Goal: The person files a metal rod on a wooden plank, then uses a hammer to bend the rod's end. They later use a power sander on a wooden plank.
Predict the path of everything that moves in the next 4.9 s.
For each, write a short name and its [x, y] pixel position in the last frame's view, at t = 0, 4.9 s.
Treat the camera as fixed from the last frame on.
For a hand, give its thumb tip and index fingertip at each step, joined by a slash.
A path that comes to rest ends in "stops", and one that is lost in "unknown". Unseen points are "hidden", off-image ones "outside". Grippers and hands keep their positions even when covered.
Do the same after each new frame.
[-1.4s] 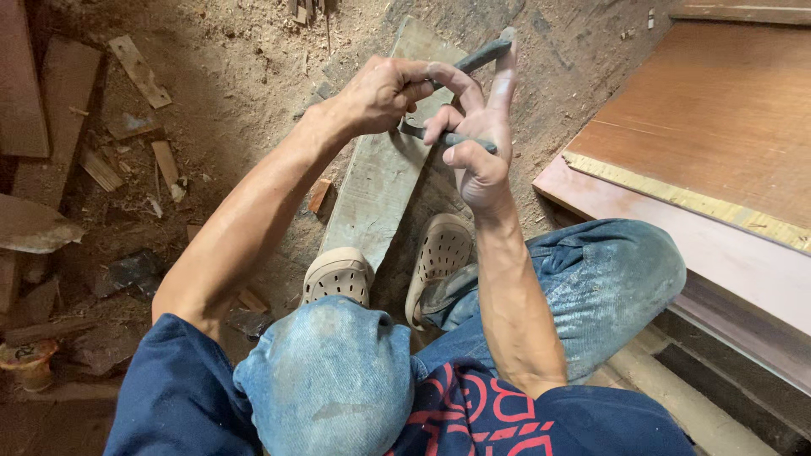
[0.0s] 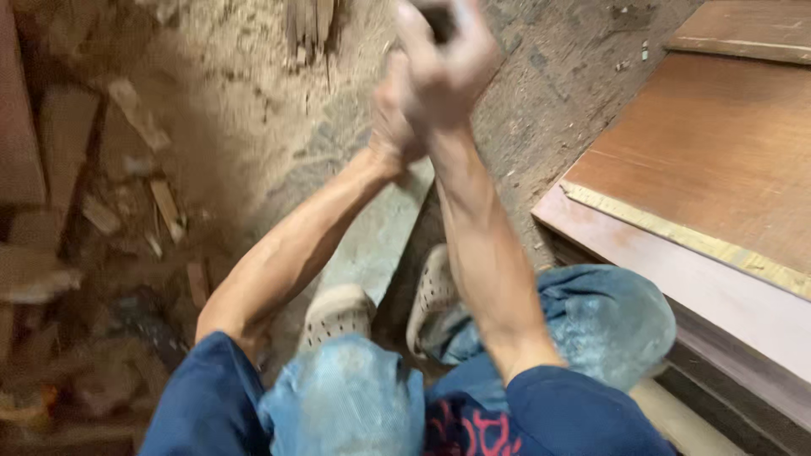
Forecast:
long metal pincers: [433, 25] [420, 135]

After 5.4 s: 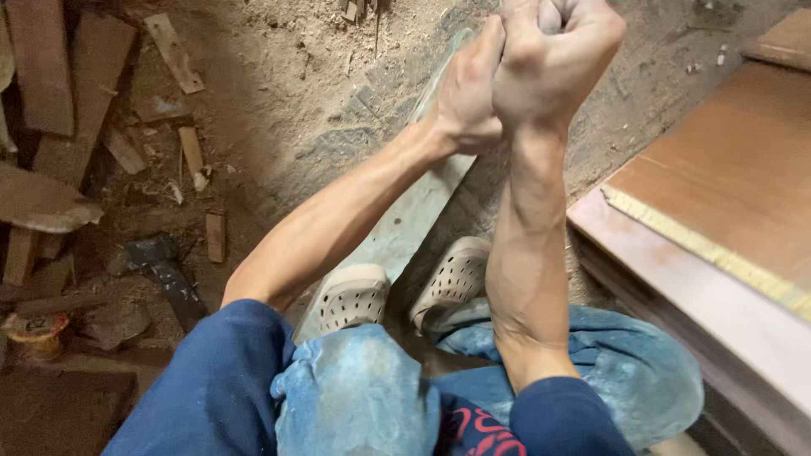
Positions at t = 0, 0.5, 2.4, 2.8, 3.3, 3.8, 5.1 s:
long metal pincers: [490, 86] [531, 70] hidden [532, 59] [496, 47] [516, 75] [481, 165]
left hand: [516, 66]/[507, 9] [531, 74]/outside [515, 72]/[502, 26] [522, 107]/[516, 60] [529, 26]/outside [521, 73]/[526, 10] [503, 190]/[508, 132]

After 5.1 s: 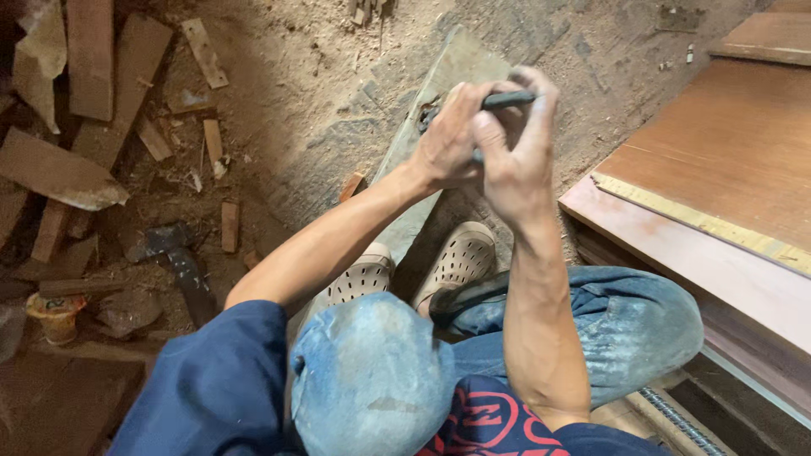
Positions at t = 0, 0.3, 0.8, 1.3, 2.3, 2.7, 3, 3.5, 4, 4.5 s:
long metal pincers: [479, 117] [464, 155] [460, 141] [441, 147] [428, 164] [422, 176] [417, 184] [430, 182] [460, 139] [465, 151]
left hand: [500, 150]/[501, 90] [475, 165]/[484, 140] [456, 145]/[433, 154] [460, 151]/[453, 173] [441, 199]/[424, 203] [438, 218]/[428, 224] [428, 226]/[409, 204] [451, 213]/[418, 209] [480, 131]/[481, 142] [480, 139]/[480, 148]
right hand: [486, 117]/[516, 75] [521, 134]/[492, 143] [449, 163]/[442, 170] [427, 198]/[429, 192] [410, 214]/[400, 219] [410, 222]/[401, 228] [402, 233]/[396, 233] [427, 227]/[421, 226] [482, 164]/[481, 169] [488, 156]/[484, 164]

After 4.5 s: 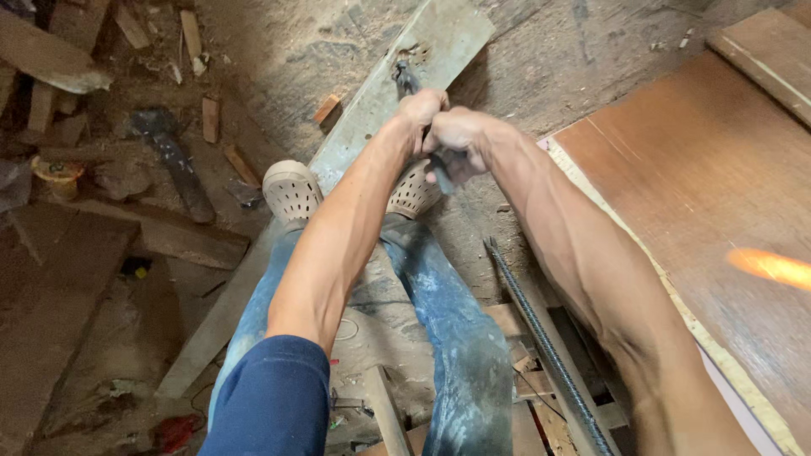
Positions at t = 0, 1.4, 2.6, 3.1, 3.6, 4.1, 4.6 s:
long metal pincers: [422, 120] [403, 133] [391, 188] [360, 223] [305, 320] hidden hidden
left hand: [444, 102]/[444, 108] [411, 160]/[402, 153] [378, 136]/[372, 128] [253, 139]/[294, 145] [190, 370]/[188, 310] [370, 350]/[369, 334] [339, 246]/[333, 235]
right hand: [430, 142]/[425, 148] [392, 182]/[389, 180] [391, 244]/[389, 229] [403, 331]/[385, 298] [360, 365]/[351, 325] [396, 332]/[395, 325] [352, 228]/[357, 227]

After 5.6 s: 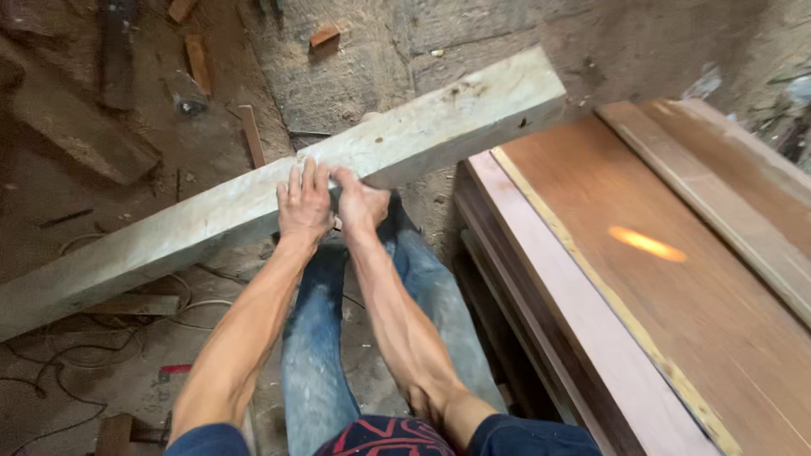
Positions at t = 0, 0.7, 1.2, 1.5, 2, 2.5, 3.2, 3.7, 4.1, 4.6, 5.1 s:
long grey wooden plank: [260, 205] outside hidden hidden hidden hidden hidden outside outside outside outside
left hand: [323, 203]/[320, 157] outside unknown

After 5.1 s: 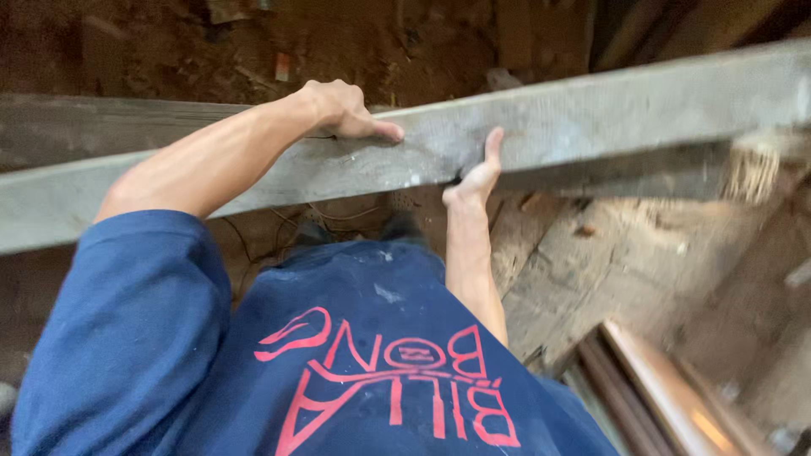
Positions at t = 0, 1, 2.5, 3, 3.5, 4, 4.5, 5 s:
long grey wooden plank: [405, 149] [268, 124] [350, 126] [281, 128] [399, 127] stops
left hand: [398, 142]/[346, 129] [259, 156]/[230, 124] [260, 180]/[287, 117] [132, 177]/[159, 121] [323, 173]/[310, 145] [574, 206]/[587, 183] [656, 215]/[671, 170] [655, 207]/[655, 170]
right hand: [498, 134]/[470, 125] [288, 166]/[284, 113] [326, 174]/[297, 101] [181, 189]/[177, 124] [294, 143]/[304, 134] [563, 238]/[573, 231] [661, 240]/[666, 234] [710, 223]/[709, 216]

